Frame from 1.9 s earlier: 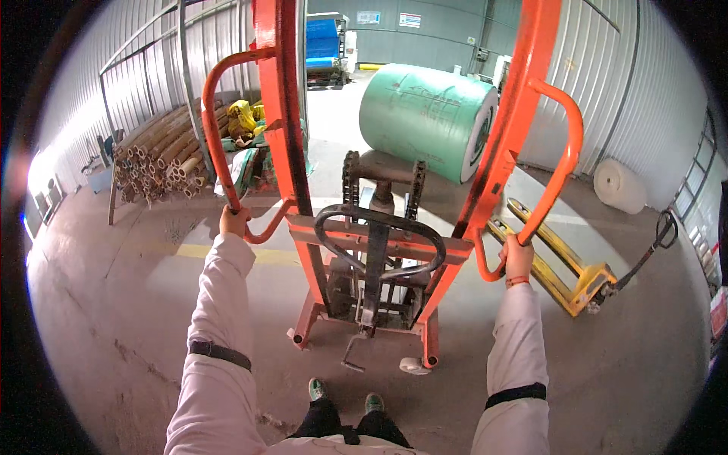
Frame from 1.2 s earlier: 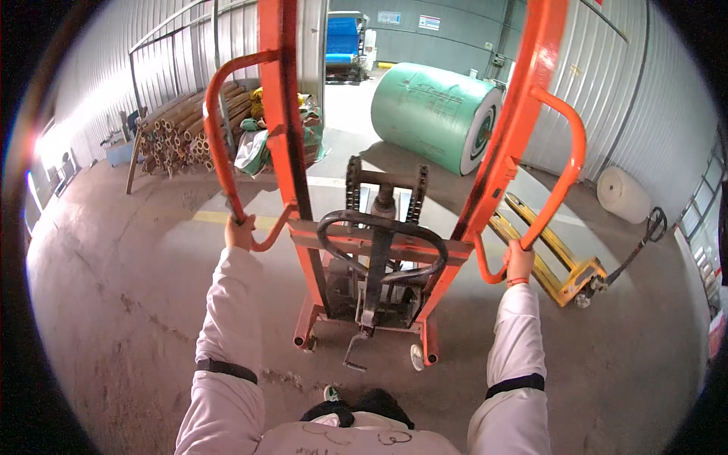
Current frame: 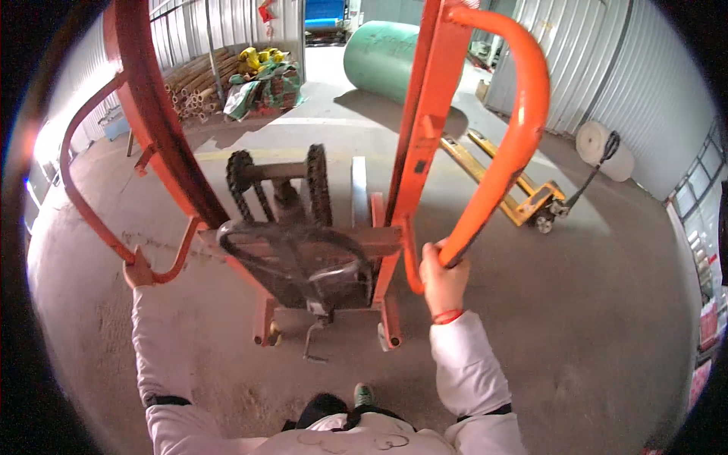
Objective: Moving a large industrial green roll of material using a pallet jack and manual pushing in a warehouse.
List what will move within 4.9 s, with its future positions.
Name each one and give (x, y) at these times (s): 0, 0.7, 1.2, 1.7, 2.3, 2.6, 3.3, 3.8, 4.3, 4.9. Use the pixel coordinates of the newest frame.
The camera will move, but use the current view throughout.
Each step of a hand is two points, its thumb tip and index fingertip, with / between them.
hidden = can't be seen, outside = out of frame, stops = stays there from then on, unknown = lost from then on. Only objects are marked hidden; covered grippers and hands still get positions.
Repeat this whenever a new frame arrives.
orange manual stacker lift: (305, 253) outside stops
yellow pallet jack: (537, 202) (537, 202) (537, 202) (537, 202) (573, 196) (578, 188) (576, 193) (572, 192) (574, 191) (579, 196)
left hand: (137, 248)/(141, 259) (475, 359)/(473, 357) (515, 296)/(514, 293) (617, 221)/(618, 211) (611, 159)/(605, 149) (613, 163)/(610, 157) (600, 157)/(596, 154) (613, 182)/(612, 181) (632, 214)/(629, 215) (627, 175)/(629, 174)
right hand: (428, 247)/(433, 256) (535, 355)/(538, 331) (691, 277)/(695, 267) (674, 265)/(676, 265) (637, 187)/(637, 179) (614, 164)/(617, 156) (627, 174)/(625, 173) (626, 180)/(624, 180) (624, 195)/(625, 192) (604, 141)/(602, 140)

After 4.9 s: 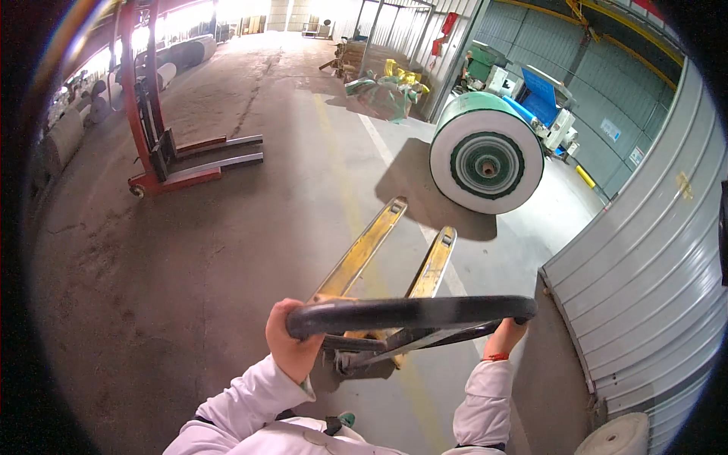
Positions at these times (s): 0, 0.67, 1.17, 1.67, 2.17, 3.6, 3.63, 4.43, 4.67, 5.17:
yellow pallet jack: (370, 339) (361, 332) (386, 342) (467, 331) (476, 294) (429, 181) (427, 181) (416, 139) (414, 134) (410, 154)
left hand: (321, 326)/(304, 310) (316, 237)/(311, 228) (442, 250)/(439, 234) (528, 256)/(523, 243) (558, 269)/(555, 258) (412, 113)/(410, 113) (408, 111)/(406, 112) (378, 100)/(379, 99) (381, 102)/(380, 100) (378, 91)/(373, 87)
right hand: (515, 305)/(520, 304) (438, 435)/(443, 436) (457, 427)/(453, 426) (591, 358)/(591, 361) (605, 289)/(604, 287) (466, 124)/(469, 124) (464, 124)/(467, 125) (454, 123)/(459, 121) (451, 126)/(455, 125) (482, 132)/(485, 126)

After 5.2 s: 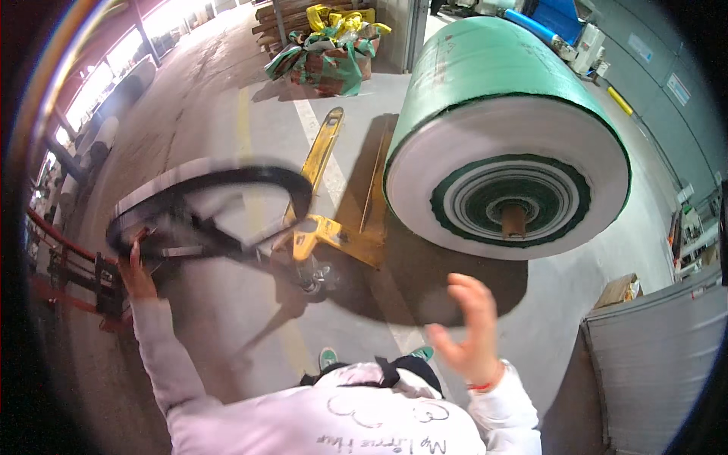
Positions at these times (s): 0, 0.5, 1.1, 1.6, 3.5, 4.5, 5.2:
yellow pallet jack: (324, 235) (360, 226) stops
large green roll of material: (505, 142) (505, 142) (516, 127) (523, 135) (471, 115) (548, 113) (576, 151)
left hand: (140, 252)/(132, 243) (459, 234)/(454, 223) (611, 178)/(603, 158) (607, 178)/(597, 170) (557, 173)/(542, 177) (564, 154)/(556, 159) (597, 366)/(592, 372)
right hand: (437, 326)/(454, 290) (621, 253)/(622, 245) (656, 250)/(655, 245) (617, 162)/(614, 152) (462, 32)/(452, 27) (561, 108)/(557, 91) (567, 136)/(564, 118)

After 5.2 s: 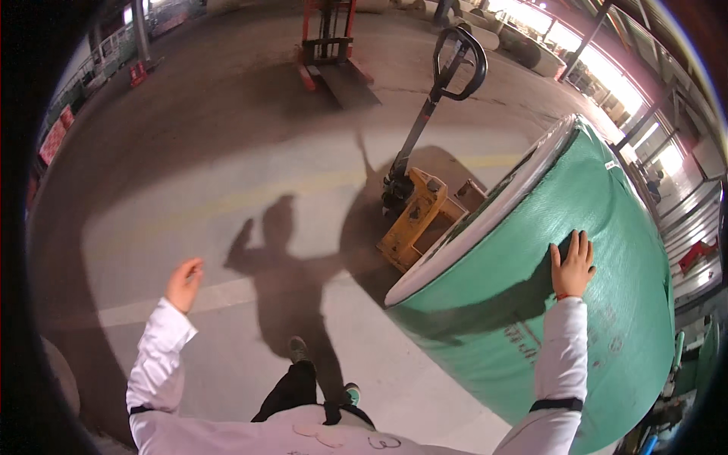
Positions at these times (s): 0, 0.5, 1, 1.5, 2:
large green roll of material: (552, 284) (540, 241) hidden hidden hidden
left hand: (207, 270)/(206, 256) (224, 174)/(232, 164) (156, 254)/(156, 254) (180, 326)/(180, 331) (162, 189)/(164, 190)
right hand: (562, 242)/(582, 226) (504, 141)/(527, 129) (497, 77)/(514, 74) (328, 100)/(345, 99) (275, 134)/(288, 138)

